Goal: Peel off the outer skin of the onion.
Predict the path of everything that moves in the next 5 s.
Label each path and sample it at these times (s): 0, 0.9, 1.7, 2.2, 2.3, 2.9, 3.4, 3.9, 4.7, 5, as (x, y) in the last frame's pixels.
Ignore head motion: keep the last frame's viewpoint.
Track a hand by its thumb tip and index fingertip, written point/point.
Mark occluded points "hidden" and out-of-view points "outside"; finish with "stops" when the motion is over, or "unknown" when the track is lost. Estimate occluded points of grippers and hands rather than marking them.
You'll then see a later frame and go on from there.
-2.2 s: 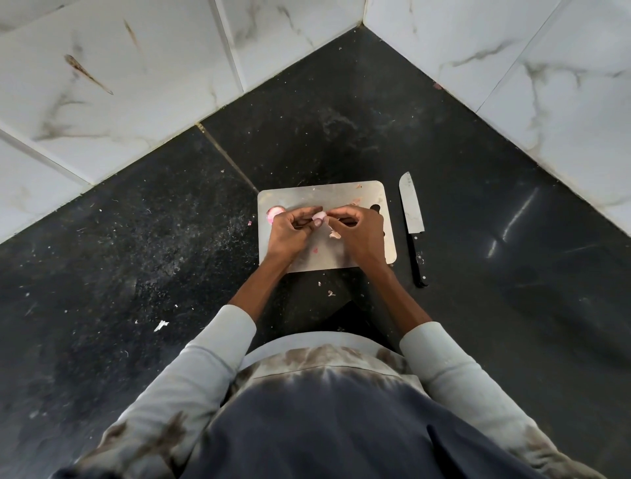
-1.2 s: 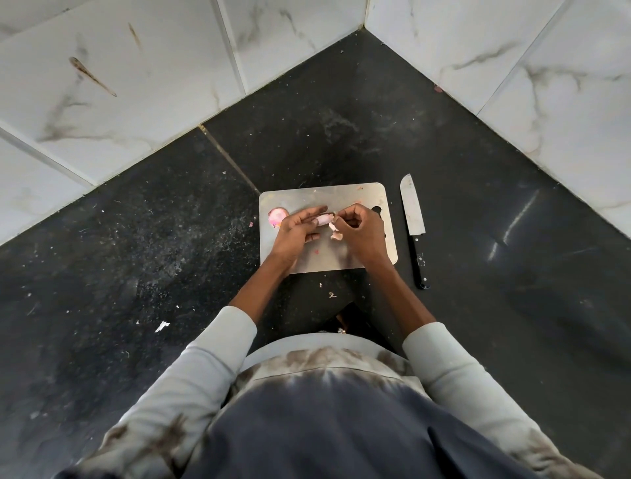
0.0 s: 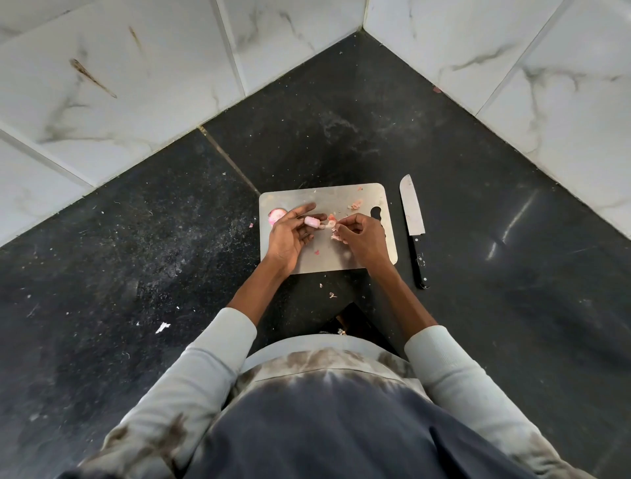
small pink onion: (312, 222) (320, 219) (322, 219) (324, 218) (325, 218) (322, 216) (322, 214) (323, 216) (326, 213) (324, 210)
left hand: (302, 225)/(315, 209) (324, 230)/(316, 213) (326, 232)/(318, 215) (327, 229)/(321, 212) (328, 229)/(321, 213) (325, 227)/(317, 212) (324, 225)/(317, 211) (326, 225)/(318, 212) (329, 221)/(321, 207) (322, 217)/(320, 207)
right hand: (338, 227)/(339, 225) (328, 224)/(332, 221) (331, 222)/(333, 225) (334, 219)/(334, 224) (336, 219)/(334, 224) (333, 219)/(332, 222) (333, 217)/(332, 222) (333, 217)/(335, 220) (335, 216)/(337, 220) (337, 211)/(337, 215)

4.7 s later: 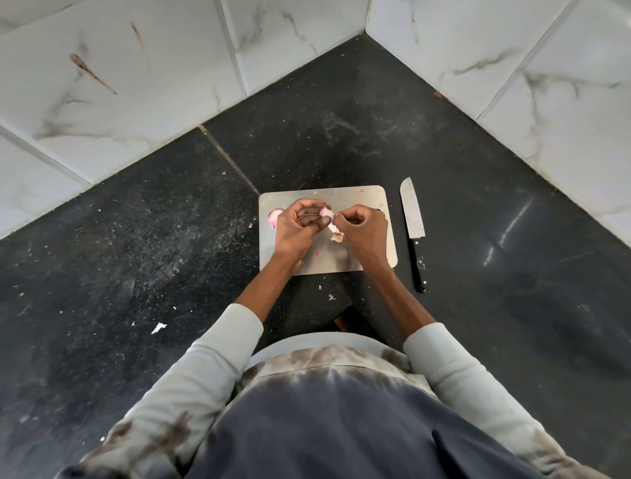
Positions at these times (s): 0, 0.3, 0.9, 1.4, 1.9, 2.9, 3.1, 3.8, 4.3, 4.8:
left hand: (329, 222)/(321, 207) (323, 218)/(321, 207) (314, 216)/(318, 209) (321, 216)/(321, 209) (326, 222)/(318, 210) (319, 218)/(324, 210) (311, 215)/(319, 209) (305, 216)/(318, 210) (311, 216)/(323, 214) (319, 214)/(330, 216)
right hand: (336, 216)/(338, 221) (338, 212)/(338, 216) (329, 213)/(336, 204) (336, 215)/(338, 212) (332, 214)/(338, 213) (338, 213)/(340, 213) (339, 213)/(341, 213) (352, 213)/(342, 207) (329, 212)/(338, 216) (330, 212)/(337, 219)

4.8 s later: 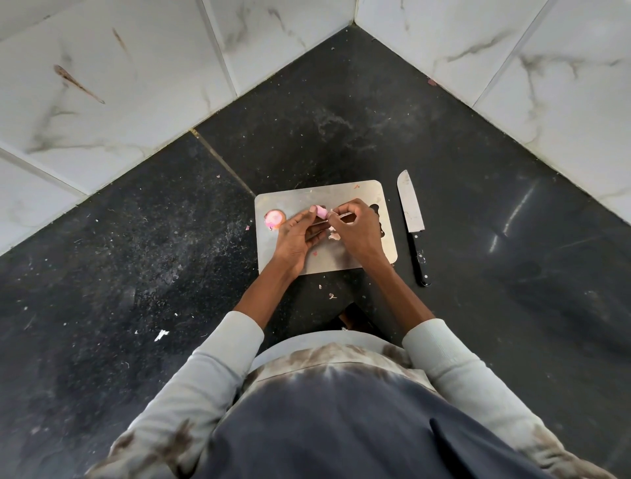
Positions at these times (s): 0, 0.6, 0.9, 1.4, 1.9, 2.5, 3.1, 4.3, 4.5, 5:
left hand: (314, 213)/(326, 215) (301, 213)/(319, 212) (308, 211)/(317, 213) (311, 216)/(320, 215) (315, 216)/(322, 212) (315, 214)/(323, 211) (315, 215)/(324, 212) (319, 208)/(319, 205) (314, 207)/(317, 207) (317, 202)/(318, 200)
right hand: (326, 210)/(334, 217) (333, 215)/(340, 215) (345, 227)/(339, 223) (321, 213)/(326, 209) (323, 208)/(327, 210) (322, 204)/(328, 200) (324, 206)/(328, 205) (323, 207)/(328, 202) (322, 206)/(328, 202) (327, 201)/(333, 199)

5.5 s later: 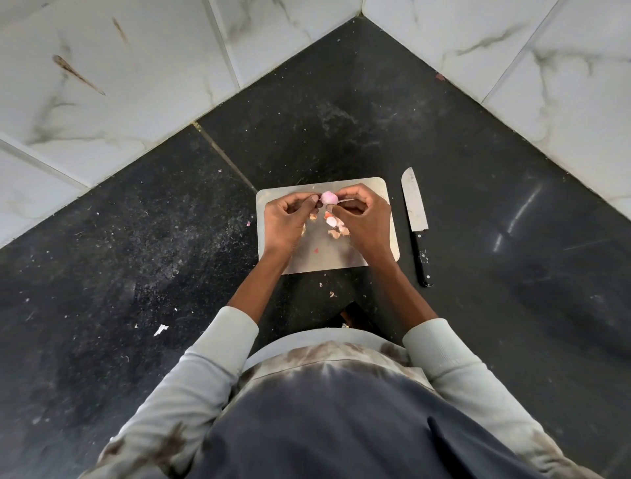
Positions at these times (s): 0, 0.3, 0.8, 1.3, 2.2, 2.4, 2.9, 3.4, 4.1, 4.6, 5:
small pink onion: (329, 198) (334, 199) (333, 200) (331, 201) (329, 201) (331, 199) (329, 201) (324, 198) (337, 203) (324, 206) (301, 196)
left hand: (313, 200)/(314, 196) (314, 208)/(318, 208) (321, 203)/(323, 200) (318, 201)/(322, 200) (315, 223)/(318, 216) (303, 202)/(312, 208) (321, 204)/(326, 202) (313, 202)/(328, 201) (324, 202)/(330, 204) (316, 208)/(315, 201) (280, 222)/(266, 206)
right hand: (329, 204)/(338, 197) (332, 209)/(342, 200) (331, 203)/(341, 207) (331, 206)/(341, 208) (329, 210)/(339, 206) (330, 211)/(339, 204) (328, 203)/(334, 197) (335, 200)/(333, 192) (327, 206)/(346, 205) (323, 217)/(328, 200) (300, 201)/(304, 189)

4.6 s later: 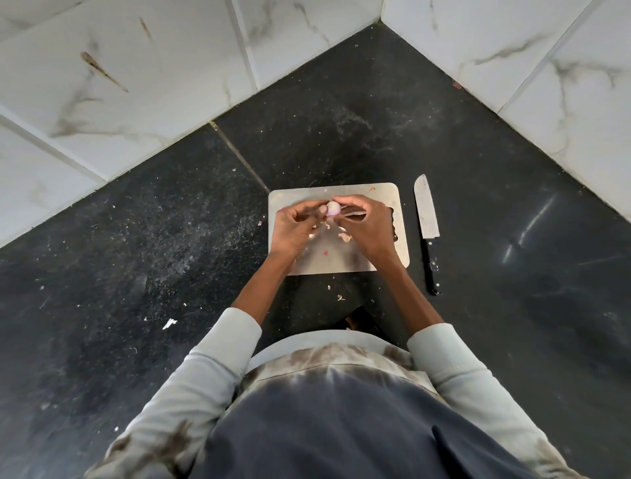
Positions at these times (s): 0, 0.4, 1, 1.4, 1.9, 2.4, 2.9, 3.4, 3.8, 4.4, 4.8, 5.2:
small pink onion: (332, 208) (311, 198) (295, 202) stops
larger pink onion: (283, 217) (285, 217) (282, 210) (313, 194) (357, 217) (366, 223) (357, 222) (360, 223) (357, 223) (358, 217) (360, 214) (366, 210)
left hand: (324, 210)/(323, 204) (288, 224)/(275, 207) (291, 218)/(281, 206) (317, 202)/(308, 191) (342, 222)/(342, 206) (350, 218)/(350, 210) (342, 214)/(342, 209) (339, 221)/(341, 214) (343, 218)/(341, 222) (339, 220)/(341, 223) (339, 227)/(335, 227) (362, 218)/(356, 196)
right hand: (331, 220)/(336, 202) (309, 203)/(312, 192) (302, 201)/(301, 187) (316, 199)/(318, 188) (348, 225)/(356, 207) (355, 230)/(365, 211) (358, 217)/(350, 212) (367, 219)/(356, 213) (361, 217)/(356, 214) (363, 216)/(362, 209) (366, 219)/(365, 213) (372, 218)/(361, 216)

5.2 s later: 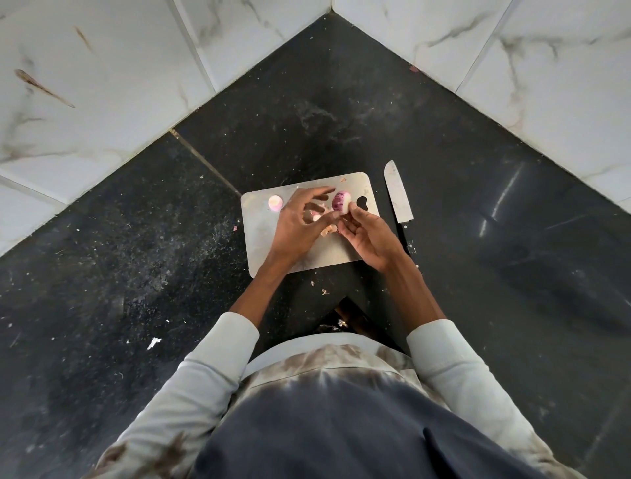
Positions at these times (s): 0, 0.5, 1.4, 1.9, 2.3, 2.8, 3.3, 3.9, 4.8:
larger pink onion: (341, 202) (331, 205) (332, 203) (336, 199) (329, 201) (330, 201) (325, 202) (321, 211) (328, 211)
left hand: (338, 211)/(331, 189) (328, 219)/(328, 191) (333, 212)/(323, 191) (314, 205)/(312, 196) (322, 208)/(320, 193) (322, 208)/(318, 194) (321, 206)/(319, 196) (314, 210)/(312, 209) (324, 207)/(318, 210)
right hand: (349, 210)/(338, 209) (339, 202)/(323, 212) (336, 209)/(326, 207) (343, 198)/(331, 201) (339, 198)/(321, 205) (340, 199)/(322, 207) (332, 194)/(323, 213) (319, 200)/(322, 221) (328, 195)/(322, 224)

